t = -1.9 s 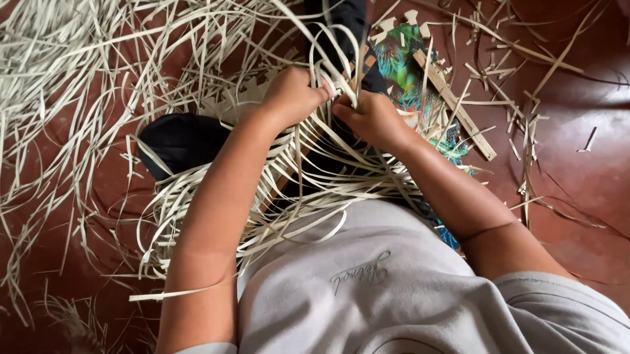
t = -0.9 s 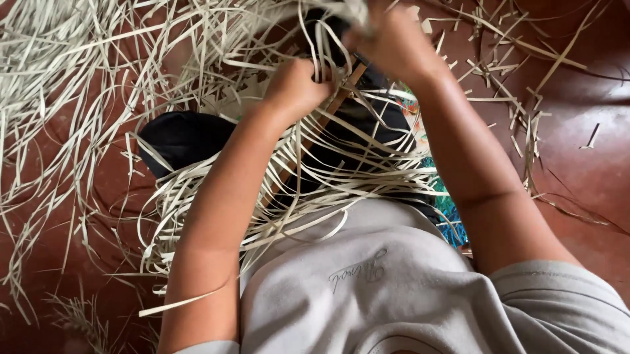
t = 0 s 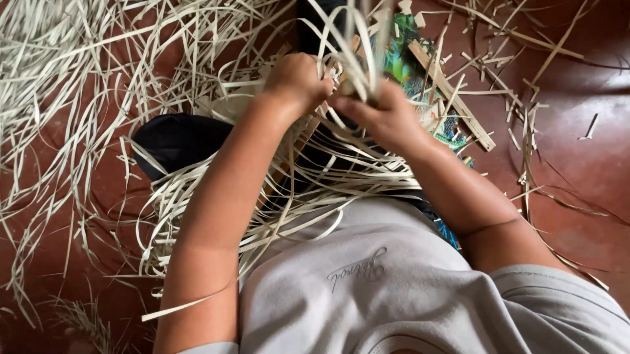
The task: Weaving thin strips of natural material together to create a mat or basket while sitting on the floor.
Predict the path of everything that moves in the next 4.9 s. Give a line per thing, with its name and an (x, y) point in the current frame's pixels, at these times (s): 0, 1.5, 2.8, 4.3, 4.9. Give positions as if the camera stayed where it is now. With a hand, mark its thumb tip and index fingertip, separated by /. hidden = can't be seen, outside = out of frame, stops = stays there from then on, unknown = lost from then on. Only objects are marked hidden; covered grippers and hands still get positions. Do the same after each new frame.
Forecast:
pale fiber strip weaving on a wooden clamp: (290, 152) (293, 149) (286, 146) (271, 160) (270, 162)
left hand: (327, 84)/(315, 96) (324, 68)/(308, 76) outside (333, 106)/(333, 89) (330, 105)/(331, 91)
right hand: (342, 99)/(335, 91) (359, 37)/(361, 14) (366, 159)/(356, 137) (350, 63)/(346, 58) (332, 73)/(334, 61)

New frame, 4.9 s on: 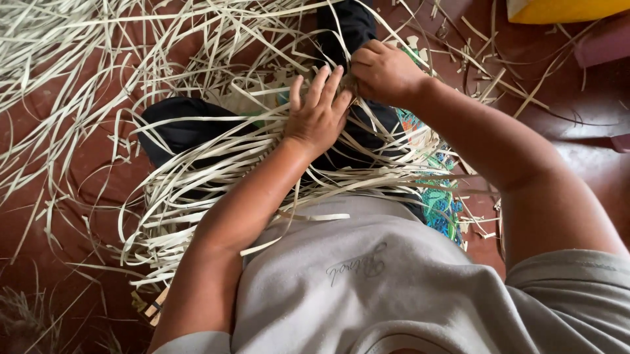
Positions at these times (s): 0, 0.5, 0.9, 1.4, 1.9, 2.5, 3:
right hand: (350, 80)/(353, 70) (368, 70)/(366, 66) (360, 80)/(360, 78) (355, 78)/(354, 59) (361, 80)/(360, 68) (372, 53)/(372, 52) (371, 61)/(368, 59)

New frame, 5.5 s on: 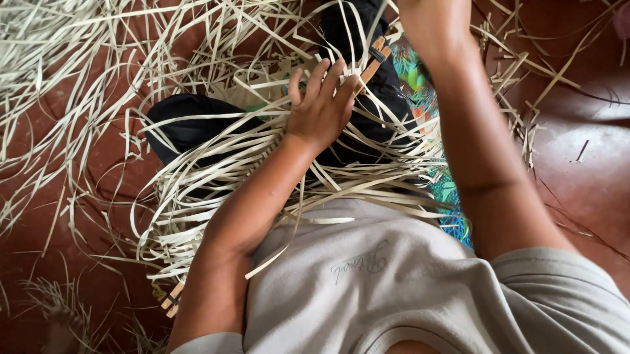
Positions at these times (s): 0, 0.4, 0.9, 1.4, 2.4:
pale fiber strip weaving on a wooden clamp: (283, 151) (299, 152) (299, 152) (294, 154) (303, 149)
left hand: (352, 98)/(355, 83) (316, 63)/(314, 60) (327, 69)/(327, 63) (340, 100)/(344, 92) (328, 82)/(328, 85)
right hand: (412, 13)/(398, 8) (364, 70)/(361, 67) (360, 81)/(356, 74) (347, 69)/(352, 72) (336, 52)/(332, 54)

